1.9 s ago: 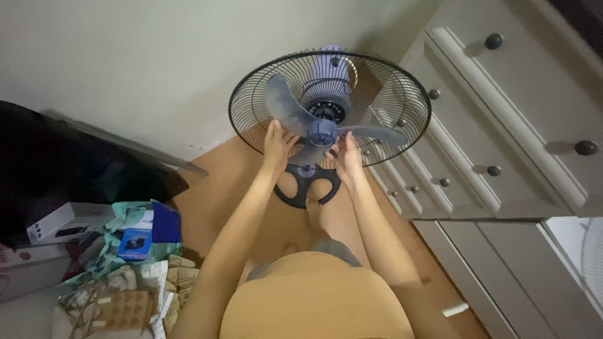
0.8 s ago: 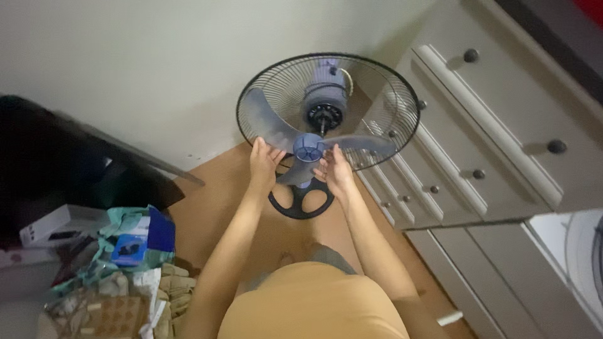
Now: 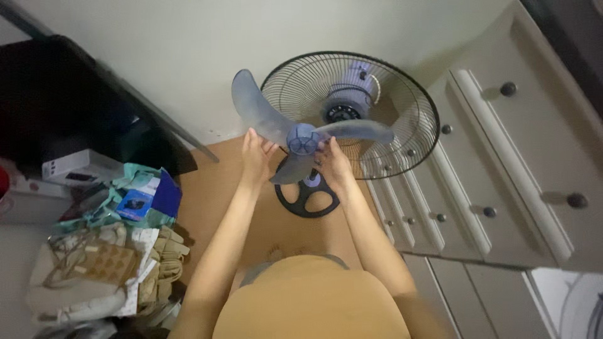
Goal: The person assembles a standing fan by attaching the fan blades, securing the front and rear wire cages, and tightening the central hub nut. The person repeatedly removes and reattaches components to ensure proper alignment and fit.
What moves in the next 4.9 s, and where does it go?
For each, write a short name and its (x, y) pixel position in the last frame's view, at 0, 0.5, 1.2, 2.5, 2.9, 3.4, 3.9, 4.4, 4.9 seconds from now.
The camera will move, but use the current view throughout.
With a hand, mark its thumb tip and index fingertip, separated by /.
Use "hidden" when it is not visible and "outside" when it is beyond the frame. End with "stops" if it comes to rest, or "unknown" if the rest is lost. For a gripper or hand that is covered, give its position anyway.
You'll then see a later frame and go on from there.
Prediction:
blue three-blade fan propeller: (301, 139) (368, 157) (488, 267) outside outside outside outside outside outside
left hand: (250, 129)/(261, 122) (322, 128)/(331, 124) (443, 208)/(450, 208) outside outside outside outside outside outside
right hand: (334, 140)/(319, 140) (398, 167)/(385, 167) (499, 289)/(497, 280) outside outside outside outside outside outside

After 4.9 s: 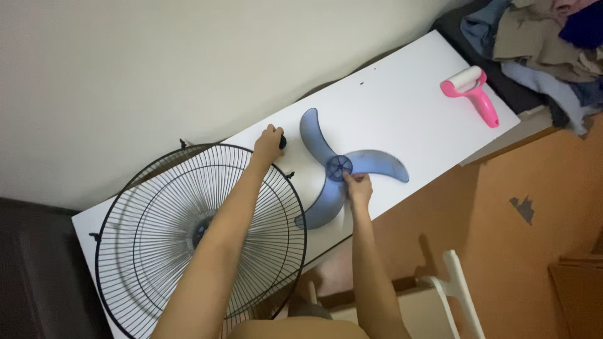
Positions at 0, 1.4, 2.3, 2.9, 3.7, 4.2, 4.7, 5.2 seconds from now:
blue three-blade fan propeller: (338, 169) (321, 192) hidden hidden hidden hidden hidden hidden
left hand: (281, 154)/(282, 134) (127, 267)/(149, 240) outside outside outside unknown
right hand: (344, 173)/(353, 178) (282, 181)/(262, 178) outside outside outside outside outside outside

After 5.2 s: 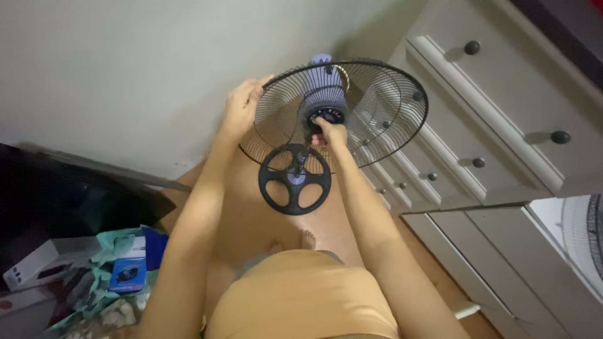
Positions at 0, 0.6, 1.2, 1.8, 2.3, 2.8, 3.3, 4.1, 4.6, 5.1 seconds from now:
black ring lock nut: (324, 122) (322, 121) (322, 125) (318, 126) (314, 127) (313, 130) (315, 134) stops
left hand: (261, 83)/(267, 76) (259, 80)/(267, 71) (257, 87)/(266, 78) (253, 88)/(261, 80) (252, 90)/(259, 83) (250, 92)/(256, 85) (250, 95)/(257, 87) (247, 97)/(254, 90) (247, 97)/(253, 89) (231, 116)/(223, 99)
right hand: (315, 120)/(319, 131) (313, 132)/(337, 122) (332, 121)/(315, 128) (341, 126)/(312, 135) (318, 129)/(330, 132) (320, 126)/(314, 128) (326, 136)/(304, 136) (327, 130)/(315, 139) (328, 138)/(303, 135) (332, 136)/(323, 151)

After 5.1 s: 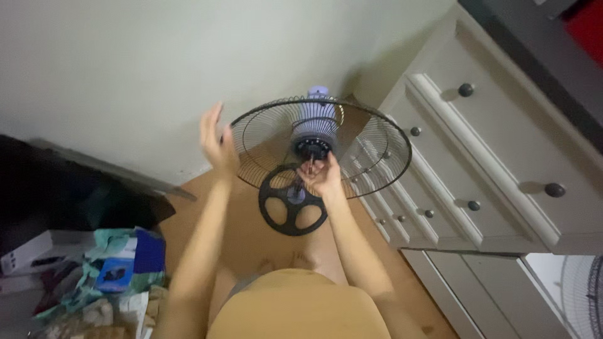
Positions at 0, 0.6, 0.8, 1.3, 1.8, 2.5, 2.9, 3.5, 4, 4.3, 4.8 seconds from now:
black ring lock nut: (313, 152) (311, 158) (311, 154) (315, 156) (312, 158) (316, 164) (310, 177) (306, 194) (334, 211) (368, 227) (465, 294)
left hand: (228, 125)/(223, 108) (314, 166)/(313, 148) (307, 167)/(305, 149) (319, 170)/(317, 148) (313, 173)/(306, 153) (317, 168)/(309, 155) (305, 174)/(300, 164) (297, 186)/(303, 188) (326, 201)/(337, 204) (365, 212)/(376, 222) (457, 272)/(466, 294)
right hand: (331, 152)/(321, 166) (335, 158)/(321, 158) (337, 155)/(326, 154) (335, 158)/(317, 155) (333, 157)/(318, 161) (324, 166)/(322, 162) (320, 176)/(320, 174) (339, 174)/(330, 175) (386, 207)/(375, 203) (432, 263)/(422, 253) outside

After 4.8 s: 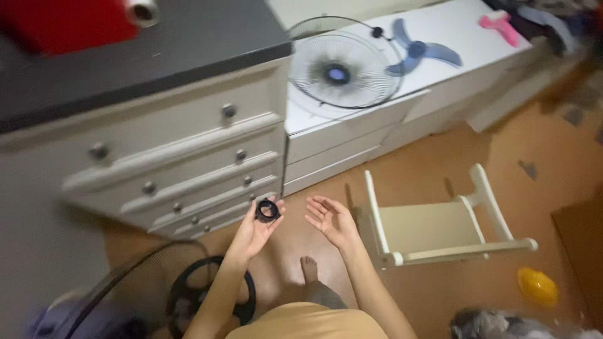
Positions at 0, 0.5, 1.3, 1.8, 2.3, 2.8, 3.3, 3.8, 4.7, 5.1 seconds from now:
black ring lock nut: (268, 210) (357, 116) (409, 31) (402, 19) (397, 17) (400, 10) (403, 0) hidden hidden hidden
left hand: (253, 203)/(273, 199) (344, 115)/(356, 112) (395, 37)/(404, 39) (362, 37)/(365, 44) (351, 36)/(353, 42) (339, 19)/(343, 21) (309, 59)/(306, 54) (301, 197)/(289, 181) outside outside
right hand: (329, 200)/(317, 199) (398, 117)/(385, 117) (400, 45)/(409, 25) (395, 35)/(401, 21) (389, 32)/(396, 21) outside/(395, 3) (360, 3)/(338, 16) (319, 92)/(300, 106) (204, 239)/(187, 263) (142, 262)/(124, 278)

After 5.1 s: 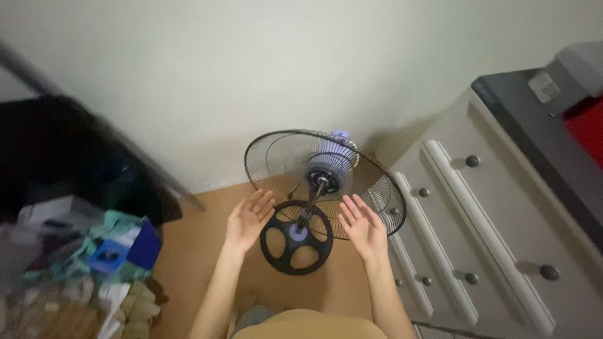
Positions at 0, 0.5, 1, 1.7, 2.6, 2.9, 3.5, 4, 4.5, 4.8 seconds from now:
black wire rear fan cage with open hub: (323, 182) (323, 182) (313, 164) (313, 169) (314, 177) (321, 172) (330, 175) (328, 180) (362, 226) (409, 305)
left hand: (246, 198)/(263, 190) (228, 155)/(225, 146) (245, 144)/(249, 142) (243, 147)/(247, 149) (231, 146)/(236, 143) (230, 123)/(247, 127) (238, 121)/(253, 107) (239, 120)/(258, 108) (298, 135)/(319, 128) (360, 185)/(384, 176)
right hand: (367, 208)/(355, 196) (375, 230)/(374, 230) (376, 204)/(382, 198) (382, 204)/(383, 198) (402, 223)/(404, 215) (436, 206)/(427, 206) (466, 237)/(459, 206) (467, 258)/(454, 219) outside/(494, 333) outside

